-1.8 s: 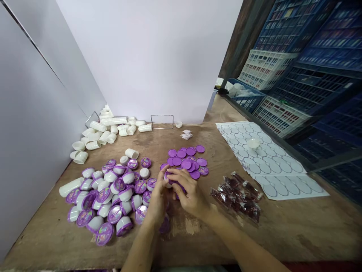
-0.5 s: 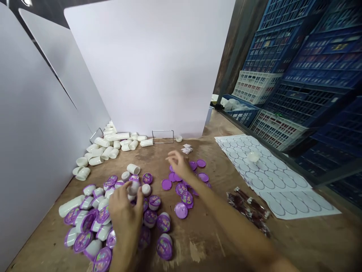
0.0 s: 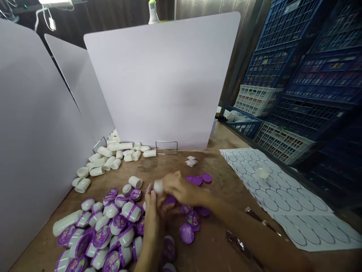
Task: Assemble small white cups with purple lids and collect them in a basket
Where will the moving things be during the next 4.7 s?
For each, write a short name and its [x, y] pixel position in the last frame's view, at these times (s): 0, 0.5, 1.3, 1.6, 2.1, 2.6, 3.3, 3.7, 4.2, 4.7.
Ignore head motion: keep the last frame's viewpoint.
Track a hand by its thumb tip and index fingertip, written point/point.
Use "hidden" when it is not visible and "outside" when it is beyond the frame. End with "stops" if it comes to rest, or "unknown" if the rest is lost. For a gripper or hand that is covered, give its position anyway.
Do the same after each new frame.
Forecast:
small white cup: [158, 187] [178, 205] [201, 227] [198, 226] [199, 228] [188, 222] [179, 225] [176, 222] [182, 218] [181, 216]
purple lid: hidden hidden hidden hidden hidden hidden [188, 209] [180, 221] [185, 215] [185, 212]
small white sachet: hidden [190, 163] [193, 228] [192, 227] [198, 232] hidden hidden hidden hidden hidden
dark red sachet: hidden hidden [233, 231] [233, 230] [211, 232] [189, 220] hidden hidden hidden hidden
left hand: [156, 190]/[154, 184] [175, 195]/[175, 197] [194, 210]/[202, 215] [191, 211]/[198, 213] [191, 209]/[200, 219] [190, 216]/[193, 213] [183, 216]/[182, 205] [182, 228]/[177, 203] [183, 216]/[178, 199] [185, 218]/[180, 215]
right hand: [168, 182]/[166, 187] [194, 161]/[193, 163] [228, 230]/[226, 228] [232, 228]/[230, 233] [212, 230]/[211, 233] [192, 220]/[193, 225] [196, 216]/[190, 211] [188, 232]/[177, 226] [184, 224]/[184, 216] [186, 221]/[182, 210]

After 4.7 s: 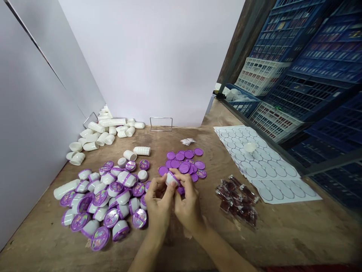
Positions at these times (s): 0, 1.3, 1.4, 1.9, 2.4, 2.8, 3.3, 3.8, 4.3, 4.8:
stack of white cups: [143, 151] [149, 154] [144, 152] [148, 149] [147, 156] [147, 156] [98, 165] stops
small white cup: hidden [160, 149] [165, 145] [165, 140] [166, 144] [176, 141] stops
small white cup: hidden hidden hidden hidden hidden hidden [153, 135] [154, 133] [148, 137] [121, 132]
left hand: [174, 182]/[170, 180] [151, 156]/[150, 146] [149, 155]/[146, 146] [152, 149]/[148, 147] [156, 153]/[147, 152] [156, 158]/[151, 155] [145, 135]/[143, 137] [159, 135]/[154, 135] [147, 129]/[146, 139] [117, 123]/[124, 134]
right hand: [175, 185]/[172, 176] [161, 148]/[162, 151] [166, 145]/[165, 148] [151, 143]/[149, 149] [168, 142]/[165, 144] [153, 154]/[151, 155] [156, 137]/[158, 139] [157, 137]/[157, 138] [153, 135]/[151, 139] [169, 137]/[168, 140]

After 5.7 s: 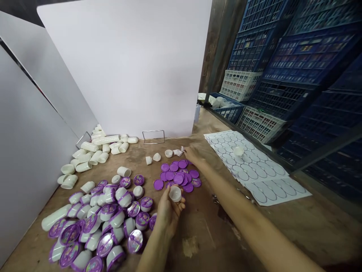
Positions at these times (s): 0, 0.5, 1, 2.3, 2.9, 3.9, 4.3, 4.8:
small white cup: [148, 184] [171, 205] hidden [154, 209] [164, 204] [169, 200] [168, 195] [167, 195]
purple lid: hidden hidden hidden [173, 203] [166, 203] [170, 194] [169, 190] [168, 190]
small white sachet: [183, 149] [187, 148] [190, 211] hidden hidden hidden hidden hidden
right hand: [187, 151]/[185, 151] [189, 149]/[187, 149] [200, 205]/[192, 206] [175, 206]/[171, 199] [173, 208]/[164, 205] [172, 204]/[166, 193] [169, 200]/[166, 188] [169, 197]/[164, 188]

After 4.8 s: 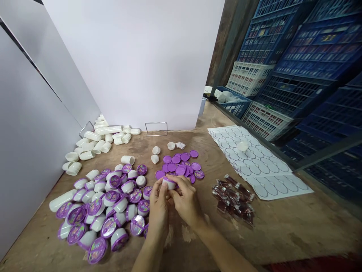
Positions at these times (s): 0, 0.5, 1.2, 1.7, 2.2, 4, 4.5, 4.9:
small white cup: [155, 159] [152, 156] [165, 184] [177, 184] [180, 196] [161, 188] [166, 184] [165, 186]
small white cup: [169, 184] [110, 177] hidden hidden hidden hidden hidden hidden
small white sachet: hidden hidden [178, 145] [175, 181] [179, 196] hidden hidden hidden
left hand: [166, 180]/[166, 178] [119, 182]/[116, 175] [162, 174]/[160, 175] [173, 178]/[175, 177] [185, 189]/[182, 188] unknown
right hand: [171, 186]/[166, 177] [158, 163]/[153, 156] [180, 146]/[178, 145] [183, 169]/[177, 172] [233, 177]/[231, 178] [169, 189]/[161, 183] [172, 185]/[165, 177] [169, 188]/[161, 179]

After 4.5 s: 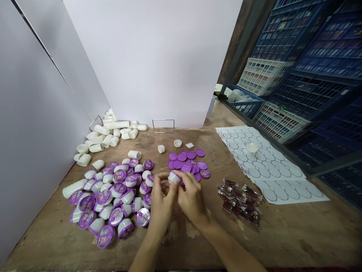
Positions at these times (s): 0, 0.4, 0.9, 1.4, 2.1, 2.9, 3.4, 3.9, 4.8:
small white cup: [178, 143] [178, 143] [178, 143] [178, 143] [178, 143] [176, 143] [174, 177] [192, 191] [182, 188]
small white cup: [174, 179] [173, 182] [171, 178] [174, 177] [162, 177] hidden hidden hidden hidden
purple lid: [176, 176] [173, 176] [172, 173] [173, 183] [162, 181] hidden hidden hidden hidden
small white sachet: [189, 145] [189, 145] [189, 145] [189, 145] [189, 145] [184, 163] [179, 181] [192, 192] hidden
dark red sachet: hidden hidden hidden hidden hidden hidden hidden [228, 175] [182, 188]
left hand: [176, 179]/[170, 175] [176, 184]/[171, 185] [168, 176]/[167, 175] [172, 185]/[172, 172] [159, 182]/[156, 171] [146, 174]/[148, 163] [174, 171]/[173, 166] [192, 182]/[192, 183] [189, 183]/[184, 178]
right hand: [179, 181]/[172, 172] [176, 183]/[168, 174] [174, 181]/[169, 172] [178, 184]/[176, 173] [169, 179]/[165, 168] [176, 142]/[176, 141] [180, 177]/[175, 178] [221, 176]/[222, 178] [201, 169]/[196, 165]

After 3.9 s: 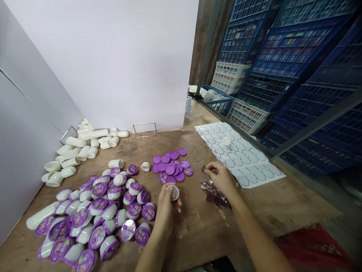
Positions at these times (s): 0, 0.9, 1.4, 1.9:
small white cup: [174, 193] [164, 193] [163, 187] [166, 189]
purple lid: hidden [179, 166] [166, 185] [170, 184]
dark red sachet: [207, 171] [165, 192] hidden hidden
left hand: [174, 184]/[175, 185] [171, 186]/[167, 181] [169, 191]/[162, 175] unknown
right hand: [202, 173]/[202, 174] [182, 169]/[177, 166] [178, 197]/[164, 182] [172, 192]/[165, 180]

